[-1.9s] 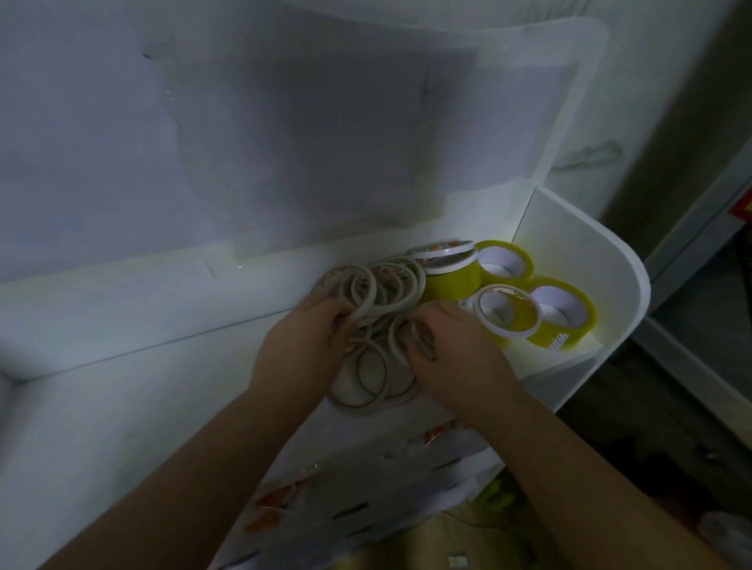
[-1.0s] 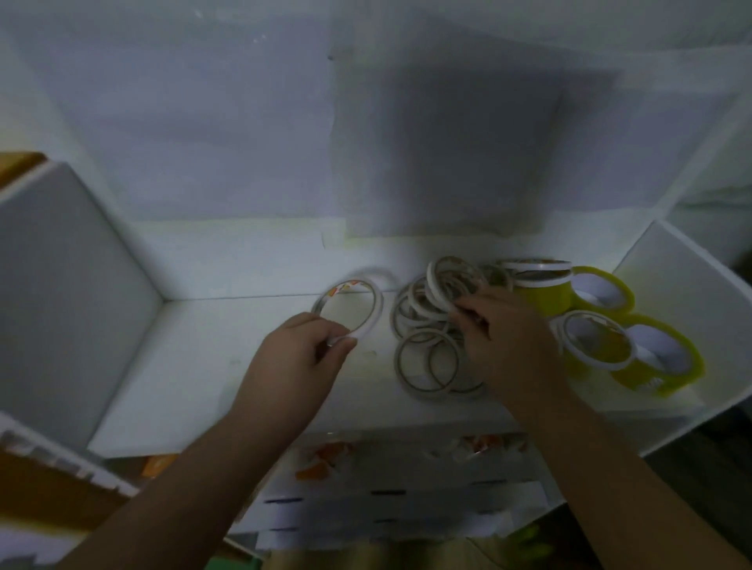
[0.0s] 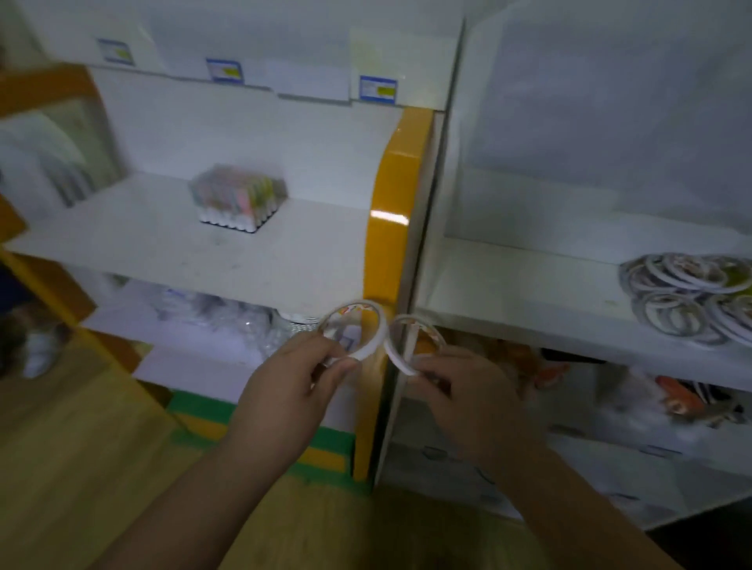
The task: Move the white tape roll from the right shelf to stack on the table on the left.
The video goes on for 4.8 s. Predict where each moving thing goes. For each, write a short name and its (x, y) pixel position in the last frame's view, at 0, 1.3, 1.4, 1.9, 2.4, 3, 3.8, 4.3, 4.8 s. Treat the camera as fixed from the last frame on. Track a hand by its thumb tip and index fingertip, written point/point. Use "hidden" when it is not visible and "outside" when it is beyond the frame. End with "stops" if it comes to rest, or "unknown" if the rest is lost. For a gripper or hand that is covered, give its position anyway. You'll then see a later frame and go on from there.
thin white tape roll: (354, 331) (160, 185) (160, 185) (158, 183) (154, 183) (154, 183) (154, 183) (154, 183) hidden
thin white tape roll: (416, 344) (208, 177) (202, 172) (160, 156) (141, 166) (152, 179) (149, 175) (149, 175) hidden
left hand: (352, 361)/(346, 375) (153, 194)/(154, 199) (153, 193)/(154, 200) (151, 187)/(158, 195) (114, 190)/(124, 182) (111, 188)/(121, 179) (119, 175)/(129, 161) (210, 231)/(230, 210) (399, 375)/(425, 348)
right hand: (413, 375)/(411, 365) (197, 199)/(206, 198) (190, 194)/(198, 192) (147, 175)/(155, 177) (130, 175)/(142, 179) (141, 191)/(151, 192) (147, 176)/(156, 164) (252, 257)/(274, 239) (455, 433)/(487, 404)

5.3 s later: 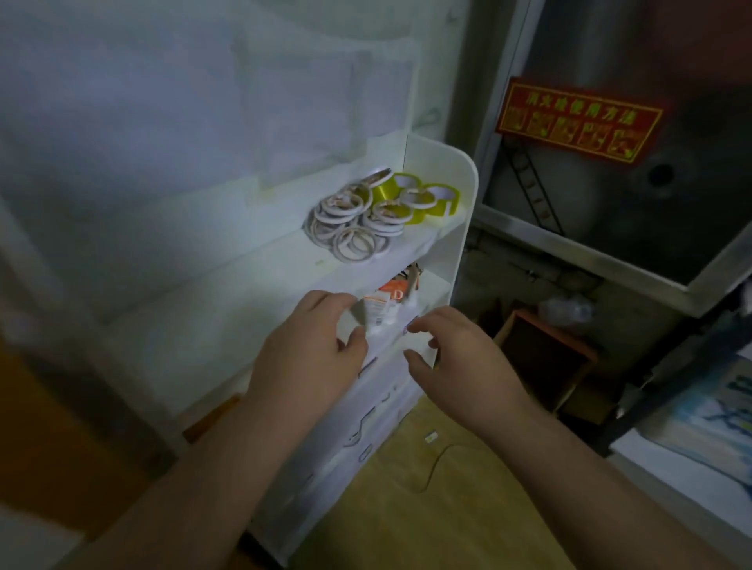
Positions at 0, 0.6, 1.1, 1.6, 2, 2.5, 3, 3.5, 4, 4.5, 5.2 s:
thin white tape roll: (342, 203) (342, 203) (347, 198) (326, 190) (316, 199) (306, 214) (281, 276) (121, 530) outside outside hidden
thin white tape roll: hidden (348, 194) (345, 199) (343, 202) (338, 205) (338, 190) (316, 241) (213, 407) outside outside outside
left hand: (361, 324)/(357, 292) (367, 225)/(360, 214) (358, 203)/(351, 211) (336, 200)/(334, 203) (326, 209)/(325, 213) (321, 223)/(319, 228) (305, 291)/(302, 296) (165, 559)/outside outside outside unknown
right hand: (404, 349)/(403, 325) (401, 238)/(397, 230) (398, 206)/(394, 200) (360, 203)/(356, 200) (348, 208)/(346, 213) (349, 205)/(347, 202) (329, 264)/(327, 260) (243, 438)/(238, 431) outside outside unknown

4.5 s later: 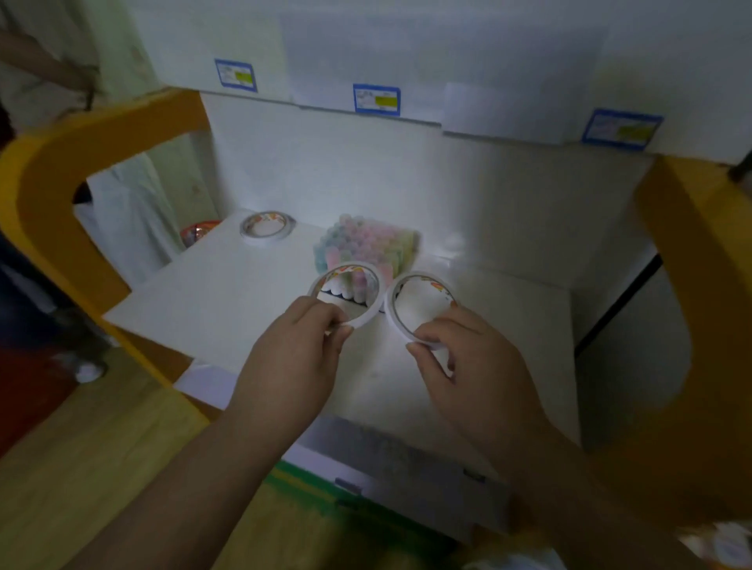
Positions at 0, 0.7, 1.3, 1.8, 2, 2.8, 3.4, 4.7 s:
thin white tape roll: (349, 295) (259, 212) (262, 217) (268, 220) (264, 219) (263, 223) (263, 223) hidden
thin white tape roll: (421, 307) (318, 212) (308, 213) (296, 205) (279, 206) (270, 220) (270, 220) hidden
left hand: (344, 328)/(343, 329) (257, 228)/(259, 232) (259, 230)/(259, 238) (264, 236)/(267, 237) (255, 239)/(256, 217) (240, 241)/(236, 218) (245, 236)/(241, 214) outside
right hand: (418, 345)/(419, 339) (304, 234)/(310, 238) (294, 233)/(299, 234) (279, 222)/(285, 225) (262, 219)/(272, 225) (254, 230)/(263, 231) (252, 228)/(262, 230) outside

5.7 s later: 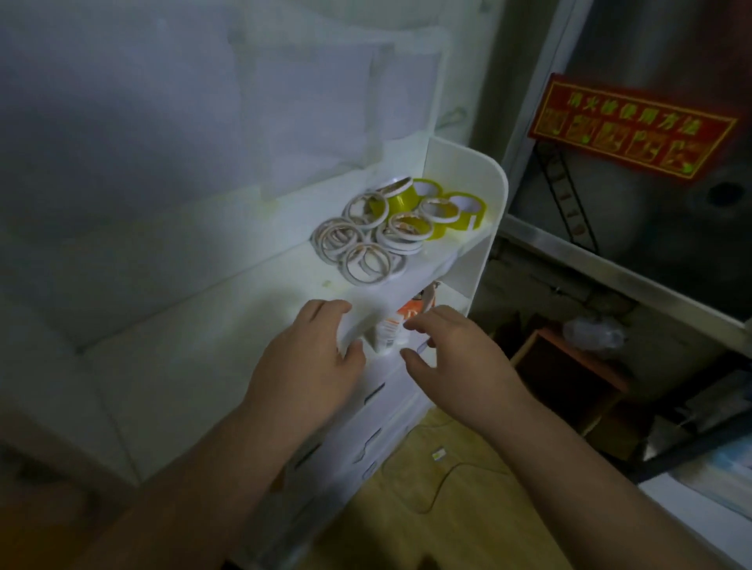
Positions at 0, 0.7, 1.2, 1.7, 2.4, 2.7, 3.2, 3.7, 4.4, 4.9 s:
thin white tape roll: (341, 240) (341, 240) (340, 240) (320, 244) (315, 233) (298, 254) (248, 408) outside hidden hidden
thin white tape roll: (367, 264) (367, 264) (367, 264) (359, 268) (364, 237) (346, 242) (304, 349) outside outside hidden
left hand: (360, 334)/(351, 296) (339, 265)/(340, 254) (342, 263)/(339, 259) (316, 281)/(317, 268) (328, 244)/(328, 254) (319, 258)/(321, 274) (272, 422)/(282, 440) outside unknown
right hand: (401, 349)/(400, 322) (395, 249)/(390, 241) (390, 272)/(381, 262) (380, 280)/(379, 283) (376, 252)/(377, 260) (360, 263)/(359, 264) (314, 387)/(316, 385) outside outside outside

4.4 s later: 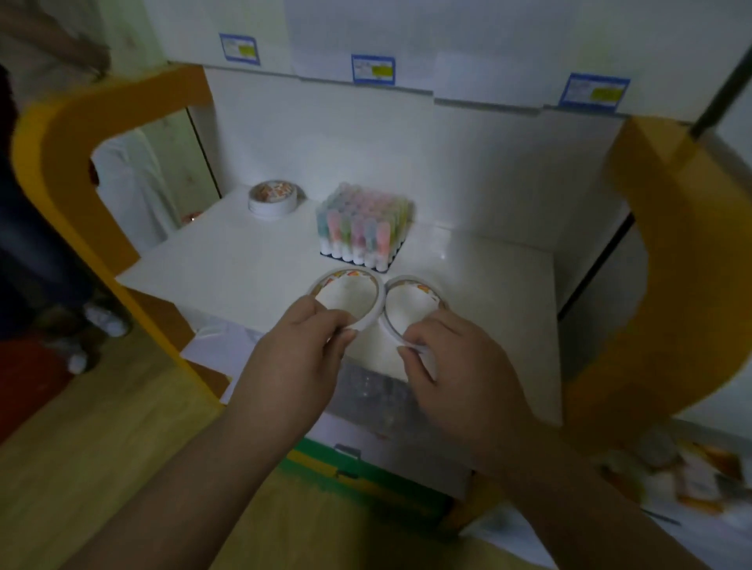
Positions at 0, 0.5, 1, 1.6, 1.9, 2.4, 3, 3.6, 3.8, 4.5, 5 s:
thin white tape roll: (348, 300) (314, 201) (271, 189) (273, 189) (270, 189) (269, 192) (269, 192) (269, 192) (269, 192) hidden hidden
thin white tape roll: (412, 310) (364, 206) (311, 166) (288, 147) (261, 152) (254, 171) (255, 172) (244, 159) (240, 153) hidden hidden
left hand: (350, 331)/(352, 328) (304, 220)/(309, 219) (264, 198)/(275, 191) (266, 196)/(272, 200) (255, 196)/(260, 181) (243, 201)/(240, 185) (245, 197)/(241, 182) (266, 177)/(269, 165) (304, 181)/(311, 168) (572, 484)/(605, 445) outside
right hand: (408, 351)/(411, 347) (363, 241)/(368, 233) (318, 203)/(323, 203) (296, 183)/(301, 187) (269, 180)/(271, 179) (258, 192)/(261, 193) (263, 197)/(263, 198) (311, 182)/(315, 168) (356, 212)/(362, 197) outside/(681, 554) outside

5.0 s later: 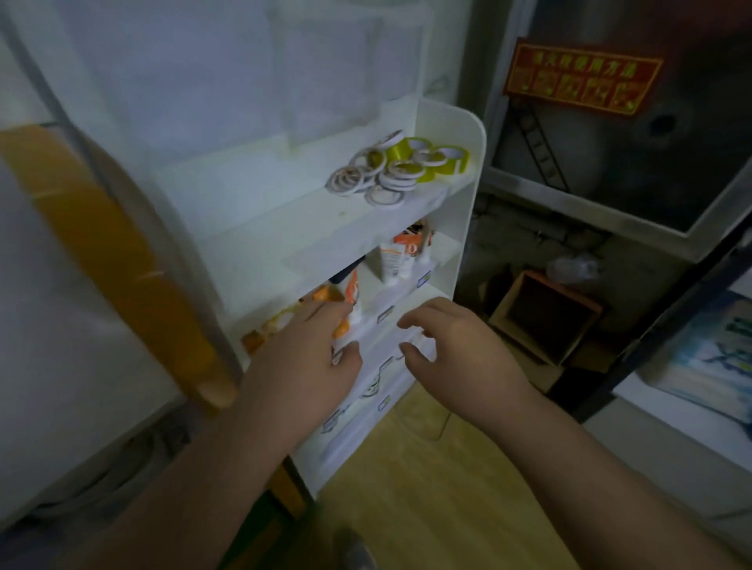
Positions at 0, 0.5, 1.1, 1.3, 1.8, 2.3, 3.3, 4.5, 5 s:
thin white tape roll: (347, 179) (347, 179) (347, 179) (347, 179) (346, 179) (339, 181) (304, 200) outside outside
thin white tape roll: (405, 169) (405, 169) (405, 169) (405, 168) (410, 163) (423, 160) (346, 184) (40, 410) outside
left hand: (356, 337)/(358, 302) (382, 224)/(379, 202) (388, 175)/(379, 161) (388, 171)/(377, 160) (375, 175)/(362, 169) (362, 168)/(358, 178) (335, 193)/(332, 198) outside outside
right hand: (400, 341)/(395, 321) (410, 228)/(406, 218) (410, 173)/(410, 173) (409, 172)/(416, 177) (417, 165)/(419, 172) (429, 162)/(429, 167) (362, 192)/(360, 192) (58, 446)/(66, 442) outside

